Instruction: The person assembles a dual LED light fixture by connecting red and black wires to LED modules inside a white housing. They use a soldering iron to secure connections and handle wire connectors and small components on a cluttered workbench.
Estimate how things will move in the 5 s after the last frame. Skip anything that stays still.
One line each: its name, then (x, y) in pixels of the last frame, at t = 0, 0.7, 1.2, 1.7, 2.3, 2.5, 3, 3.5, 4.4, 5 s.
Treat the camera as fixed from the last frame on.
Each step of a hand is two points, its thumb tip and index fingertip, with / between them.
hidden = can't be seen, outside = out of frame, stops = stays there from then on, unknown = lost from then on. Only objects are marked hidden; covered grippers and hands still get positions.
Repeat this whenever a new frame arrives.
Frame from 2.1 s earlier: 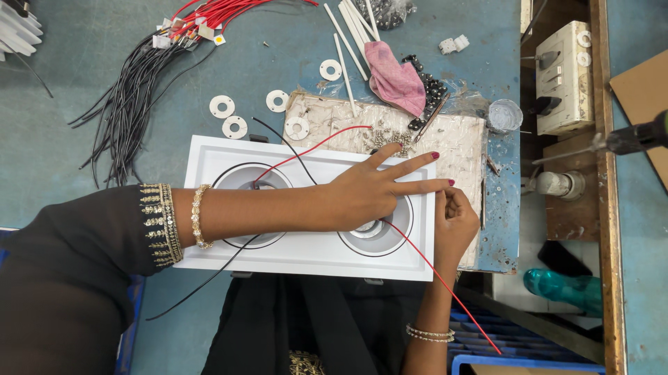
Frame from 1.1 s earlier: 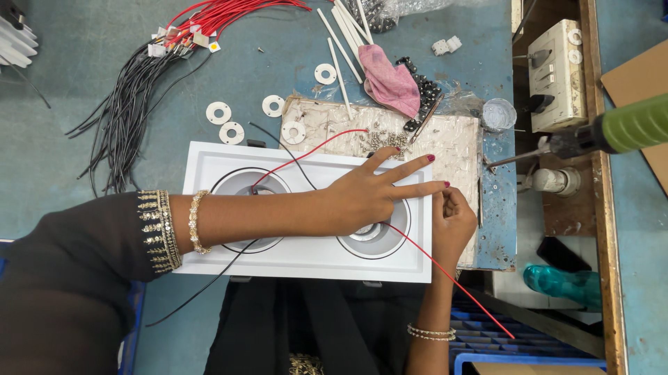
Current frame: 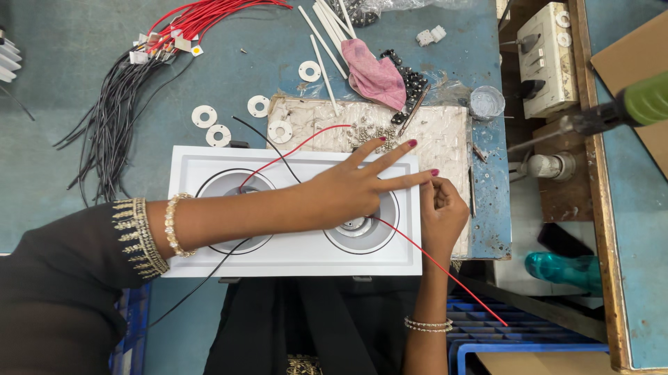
green electric screwdriver: (649, 100) (649, 100) (649, 100) (649, 100) (649, 100) (649, 100) (649, 100) (649, 100) (649, 100) outside
left hand: (363, 211)/(352, 213) (365, 207)/(359, 206) (363, 210)/(360, 211) (366, 209)/(361, 210) (369, 210)/(361, 213) (368, 210)/(360, 212) (369, 209)/(361, 210) (369, 205)/(363, 206) stops
right hand: (426, 181)/(424, 183) (427, 183)/(424, 184) (427, 184)/(423, 186) (425, 183)/(423, 186) (425, 185)/(423, 186) (426, 185)/(424, 186) (426, 185)/(424, 186) (438, 135)/(437, 126) (405, 124)/(408, 116) (488, 141)/(490, 144)

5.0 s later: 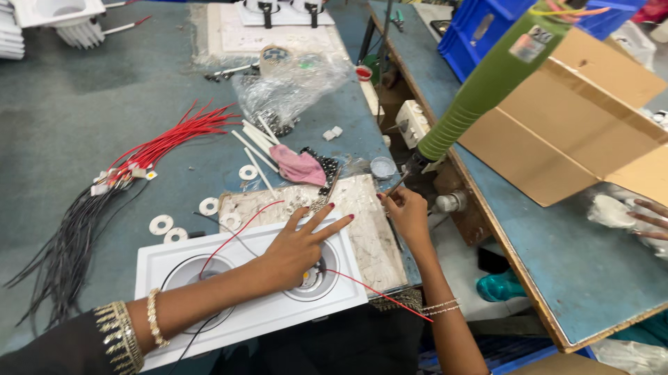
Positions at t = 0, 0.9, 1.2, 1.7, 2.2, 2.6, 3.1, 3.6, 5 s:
green electric screwdriver: (482, 91) (498, 106) (495, 101) (479, 81) (445, 115) (425, 127) stops
left hand: (296, 268)/(301, 264) (280, 280)/(285, 268) (289, 275)/(298, 264) (290, 260)/(298, 257) (298, 265)/(298, 264) (307, 264)/(301, 269) (306, 265)/(300, 270) (308, 265)/(303, 268) (300, 270)/(299, 268)
right hand: (381, 196)/(384, 198) (384, 212)/(392, 209) (378, 211)/(386, 208) (378, 208)/(380, 202) (388, 211)/(388, 196) (371, 240)/(363, 238) (357, 248)/(355, 242) (358, 248)/(354, 243) (348, 121)/(366, 101)

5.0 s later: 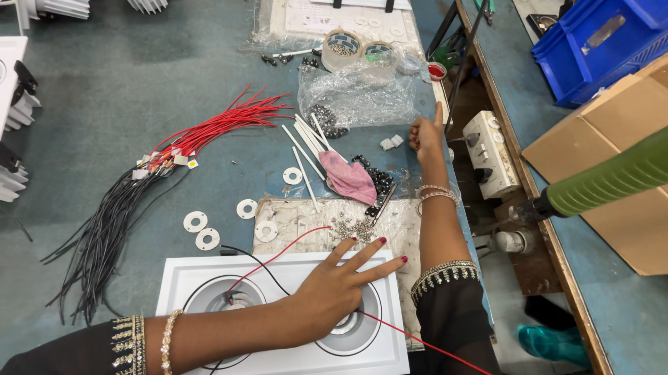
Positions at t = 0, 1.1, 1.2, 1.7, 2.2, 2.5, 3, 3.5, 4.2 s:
right hand: (415, 124)/(439, 102) (416, 122)/(447, 102) (416, 121)/(444, 100) (417, 123)/(443, 103) (416, 123)/(444, 103) (416, 121)/(443, 102) (413, 123)/(438, 103) (415, 123)/(441, 102) (392, 110)/(388, 111)

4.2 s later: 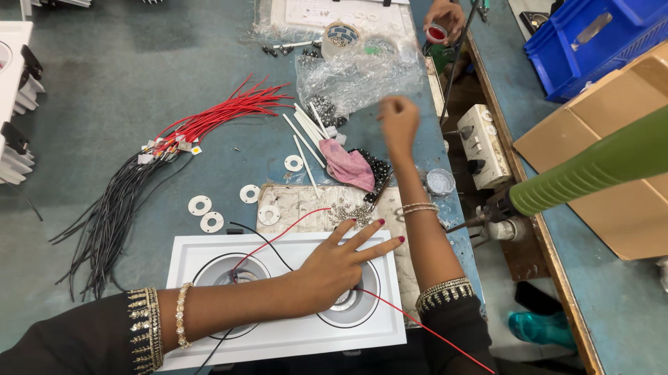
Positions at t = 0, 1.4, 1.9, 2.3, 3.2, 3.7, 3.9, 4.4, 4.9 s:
green electric screwdriver: (595, 164) (660, 115) (610, 78) (559, 49) (516, 60) (523, 61) (539, 61) (622, 120) (574, 298)
left hand: (343, 283)/(341, 281) (351, 283)/(348, 282) (349, 287)/(347, 287) (350, 287)/(348, 286) (348, 289)/(346, 287) (347, 288)/(345, 287) (346, 288)/(342, 287) (357, 278)/(349, 276) (359, 273)/(350, 276)
right hand: (387, 102)/(383, 103) outside/(581, 126) outside/(556, 103) (594, 60)/(536, 48) (543, 58)/(505, 58) (554, 62)/(515, 58) (585, 60)/(534, 53) outside/(582, 109) outside/(549, 289)

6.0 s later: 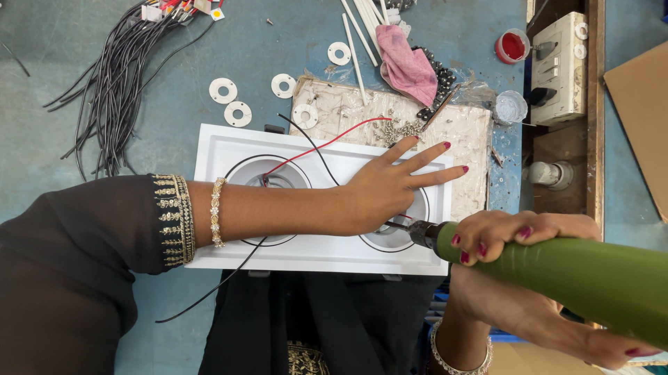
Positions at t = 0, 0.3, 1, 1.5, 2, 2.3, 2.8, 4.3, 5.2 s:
green electric screwdriver: (558, 271) (556, 283) (547, 273) (598, 286) outside outside outside hidden hidden
left hand: (399, 211)/(398, 212) (399, 212)/(394, 214) (397, 208)/(399, 208) (397, 210)/(397, 211) (398, 205)/(389, 204) (402, 211)/(398, 206) (382, 78)/(380, 73) (474, 227)/(474, 209) (433, 341)/(431, 314)
right hand: (621, 342)/(538, 226) (616, 363)/(527, 233) (600, 371)/(491, 221) (627, 345)/(498, 225) outside outside/(660, 326) outside/(665, 359) outside outside

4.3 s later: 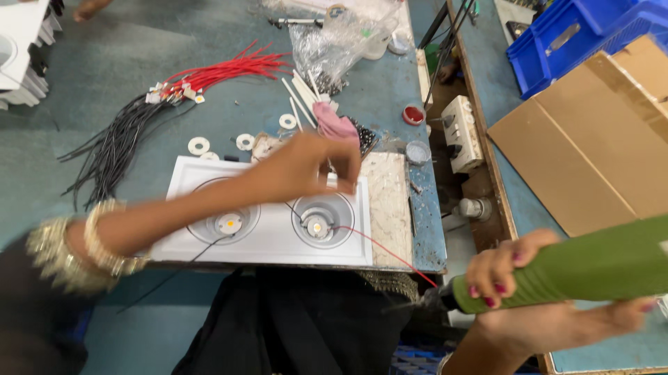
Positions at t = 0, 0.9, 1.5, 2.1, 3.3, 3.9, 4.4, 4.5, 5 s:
white dual LED light fixture: (269, 213) (269, 213) (269, 213) (262, 215) (287, 257) (272, 242) (263, 217) (263, 219) (259, 221)
green electric screwdriver: (564, 271) (524, 334) (517, 246) (508, 187) (394, 67) stops
left hand: (344, 194)/(340, 180) (337, 297)/(333, 275) (302, 274)/(285, 222) (179, 214)/(185, 204) (193, 243)/(201, 235) (183, 239)/(192, 226) (201, 188)/(209, 187) (205, 182)/(199, 184) (300, 221)/(300, 221)
right hand: (649, 316)/(522, 277) (652, 332)/(542, 285) (627, 233)/(562, 214) (641, 177)/(545, 160) (351, 288)/(355, 281) (335, 273)/(332, 255) (336, 227)/(346, 195) (336, 230)/(347, 200) (336, 232)/(348, 201)

